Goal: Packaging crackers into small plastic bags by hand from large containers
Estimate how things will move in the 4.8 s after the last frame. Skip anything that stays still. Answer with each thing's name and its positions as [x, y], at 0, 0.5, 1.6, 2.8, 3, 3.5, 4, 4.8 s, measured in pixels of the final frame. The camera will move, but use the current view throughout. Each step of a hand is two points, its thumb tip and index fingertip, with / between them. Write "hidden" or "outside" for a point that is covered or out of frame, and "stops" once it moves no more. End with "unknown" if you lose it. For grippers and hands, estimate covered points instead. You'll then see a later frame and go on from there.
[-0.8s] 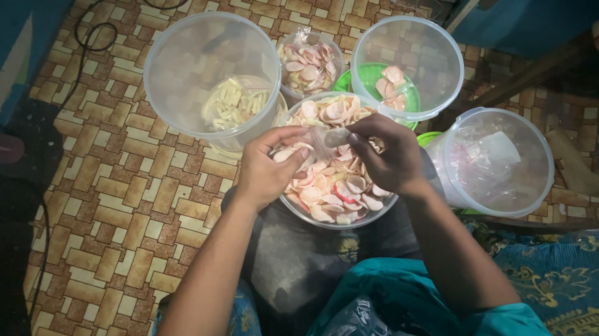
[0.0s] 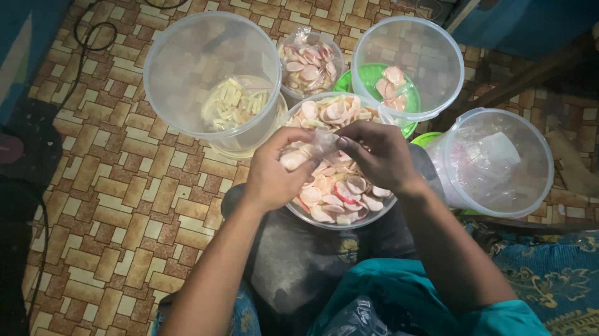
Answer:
small clear plastic bag of pink crackers: [304, 152] [304, 156] [311, 155] [315, 164] [314, 167] [320, 165] [329, 169] [335, 172]
left hand: [313, 158]/[307, 134] [317, 167]/[319, 130] [310, 154]/[311, 134] [317, 167]/[322, 142] [314, 168]/[323, 145] [317, 171]/[317, 145] [309, 164]/[305, 144] [331, 181]/[330, 155]
right hand: [336, 139]/[333, 137] [324, 152]/[324, 129] [326, 148]/[325, 142] [327, 161]/[328, 157] [327, 163]/[332, 161] [331, 164]/[342, 166] [348, 150]/[359, 153] [351, 153]/[353, 158]

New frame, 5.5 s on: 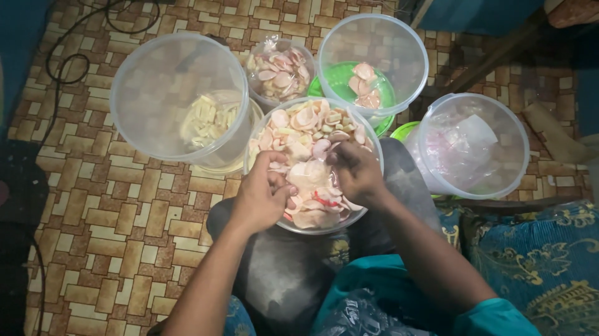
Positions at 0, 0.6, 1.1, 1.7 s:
small clear plastic bag of pink crackers: [310, 175] [383, 79] stops
left hand: [291, 188]/[286, 162] [281, 190]/[291, 170] [285, 204]/[301, 182] [290, 203]/[300, 187]
right hand: [329, 155]/[324, 158] [477, 93]/[447, 110] [426, 169]/[436, 146] [454, 156]/[461, 159]

